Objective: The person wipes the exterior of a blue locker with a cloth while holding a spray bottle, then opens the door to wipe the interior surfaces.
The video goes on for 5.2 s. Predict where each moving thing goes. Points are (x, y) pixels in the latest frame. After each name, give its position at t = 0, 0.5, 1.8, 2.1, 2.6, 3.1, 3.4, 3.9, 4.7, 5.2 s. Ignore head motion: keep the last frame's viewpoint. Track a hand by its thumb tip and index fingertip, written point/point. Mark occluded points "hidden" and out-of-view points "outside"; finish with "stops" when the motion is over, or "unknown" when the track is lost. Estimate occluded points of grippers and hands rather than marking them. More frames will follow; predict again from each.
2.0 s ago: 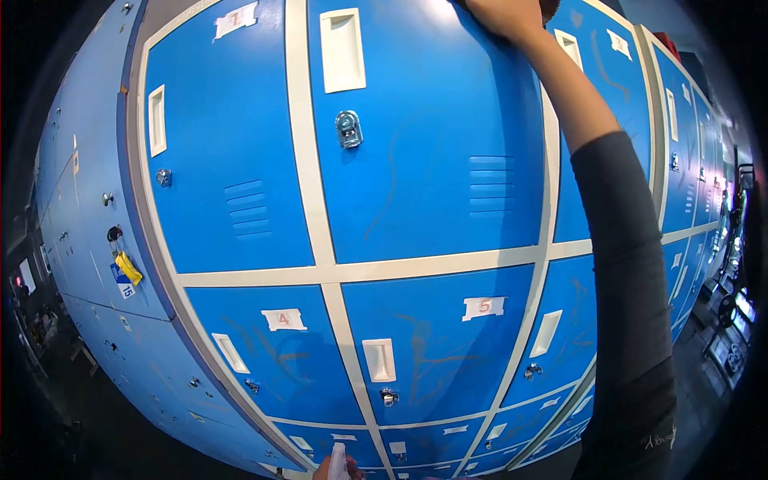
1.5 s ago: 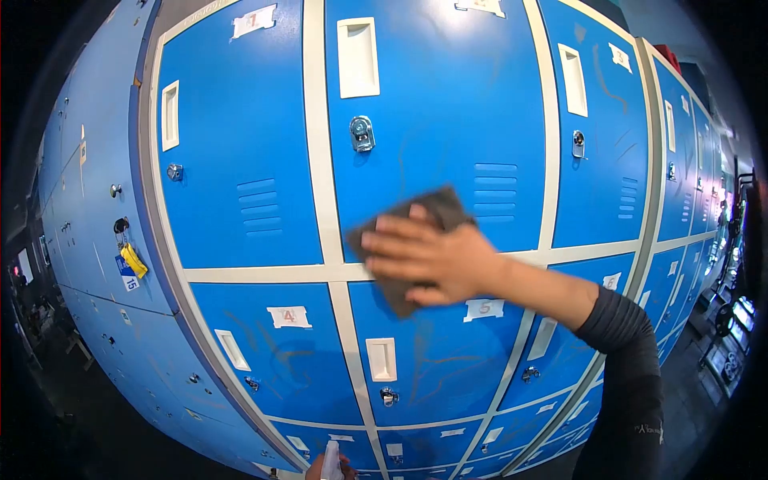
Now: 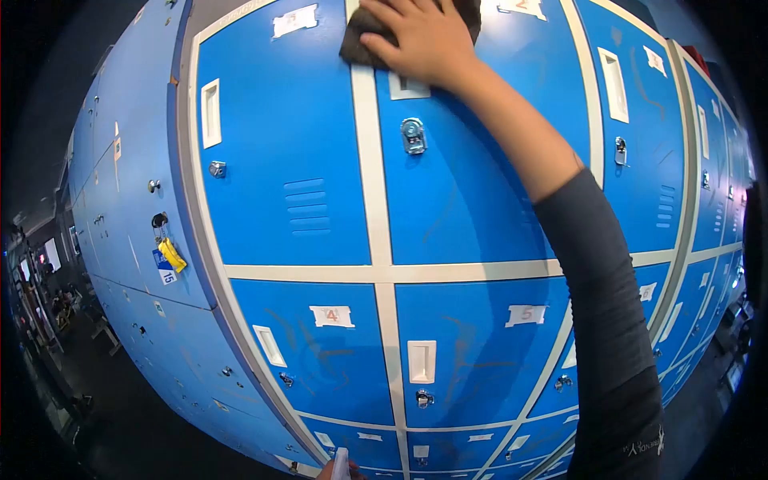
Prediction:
dark grey cloth: (408, 24) (482, 39) (411, 157) (444, 180) (475, 186) (513, 134) hidden hidden (544, 450) (520, 469)
clear spray bottle: (341, 467) (356, 467) outside outside outside outside outside outside (407, 418) (408, 330)
blue locker door: (482, 134) (482, 134) (482, 134) (482, 134) (485, 126) (490, 142) (649, 155) (665, 156) (662, 196) (662, 196)
left hand: (360, 478)/(352, 463) (375, 476)/(368, 463) outside outside outside outside outside outside/(367, 472) (425, 388)/(421, 348) (438, 277)/(436, 263)
right hand: (374, 34)/outside (448, 31)/outside (383, 114)/(396, 71) (409, 145)/(396, 101) (437, 150)/(429, 136) (489, 116)/(452, 116) (696, 161)/(702, 136) (726, 234)/(735, 217) (543, 437)/(544, 439) (522, 450)/(516, 453)

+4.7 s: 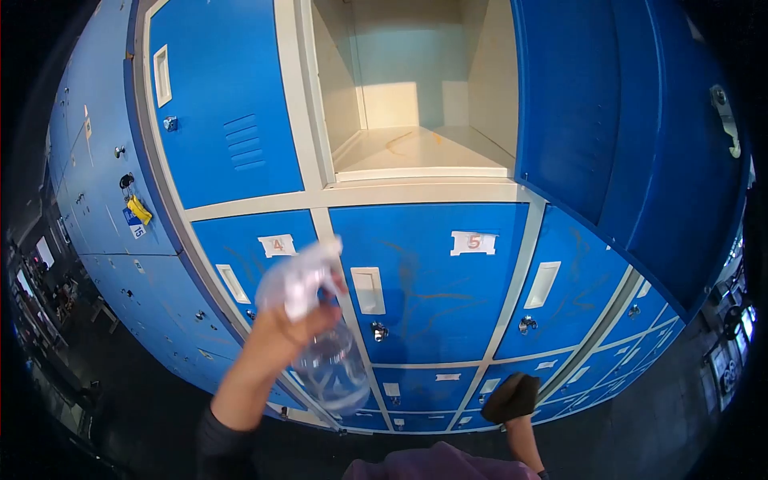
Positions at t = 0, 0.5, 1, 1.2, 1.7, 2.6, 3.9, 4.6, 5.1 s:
dark grey cloth: (511, 397) (484, 416) (484, 411) (495, 395) (524, 220) (434, 144) (380, 166) (369, 147) (377, 137)
clear spray bottle: (322, 342) (325, 251) (324, 259) (331, 290) (321, 329) (311, 287) (310, 288) (320, 277) (319, 270)
left hand: (338, 310)/(338, 269) (351, 194)/(355, 183) (341, 208)/(337, 191) (344, 254)/(342, 218) (332, 322)/(337, 280) (321, 289)/(325, 272) (323, 292)/(327, 274) (324, 286)/(326, 277) (326, 284)/(329, 278)
right hand: (510, 384)/(512, 385) (486, 395)/(481, 397) (469, 402)/(471, 392) (509, 379)/(493, 366) (508, 213)/(525, 168) (403, 136)/(426, 131) (348, 143)/(353, 141) (353, 141)/(353, 146) (363, 130)/(369, 128)

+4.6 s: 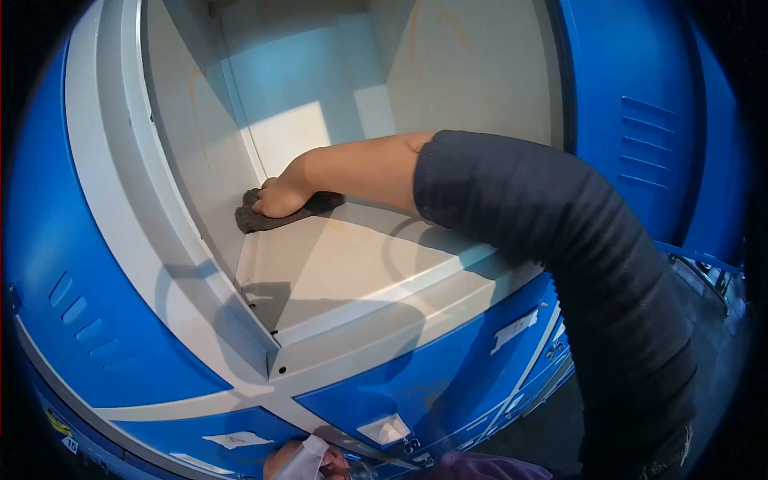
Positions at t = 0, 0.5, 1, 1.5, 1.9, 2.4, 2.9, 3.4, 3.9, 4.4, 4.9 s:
dark grey cloth: (283, 214) (287, 194) (291, 228) (327, 260) (294, 203) (313, 181) (342, 216) (421, 208) (361, 168) (362, 164) (405, 186)
clear spray bottle: (326, 463) (317, 451) (326, 475) outside (311, 460) (319, 471) outside (323, 478) (324, 451) (325, 467) outside
left hand: (345, 478)/(332, 456) (343, 472)/(335, 453) (345, 476)/(328, 445) outside/(322, 455) (325, 474)/(320, 455) unknown
right hand: (259, 214)/(259, 218) (268, 191)/(273, 184) (251, 232)/(257, 214) (278, 264)/(278, 236) (265, 203)/(274, 198) (289, 182)/(295, 176) (302, 223)/(308, 200) (370, 206)/(380, 183) (351, 164)/(365, 158) (344, 162)/(367, 148) (360, 186)/(388, 169)

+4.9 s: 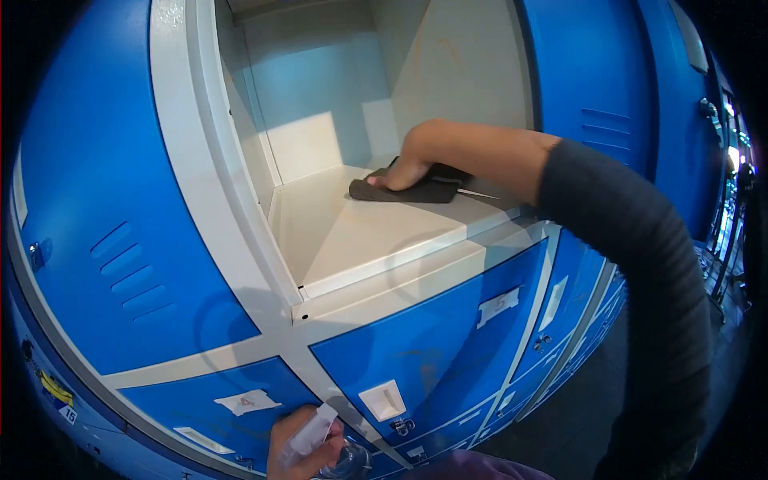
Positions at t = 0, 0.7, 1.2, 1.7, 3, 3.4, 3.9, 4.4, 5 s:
dark grey cloth: (406, 188) (396, 197) (348, 178) hidden (349, 180) (305, 186) (304, 196) (359, 238) (338, 212)
clear spray bottle: (329, 448) (329, 447) (327, 412) hidden (329, 417) (329, 424) (329, 433) (337, 450) (330, 443)
right hand: (368, 186)/(391, 173) (356, 195)/(370, 177) (334, 179)/(353, 172) unknown

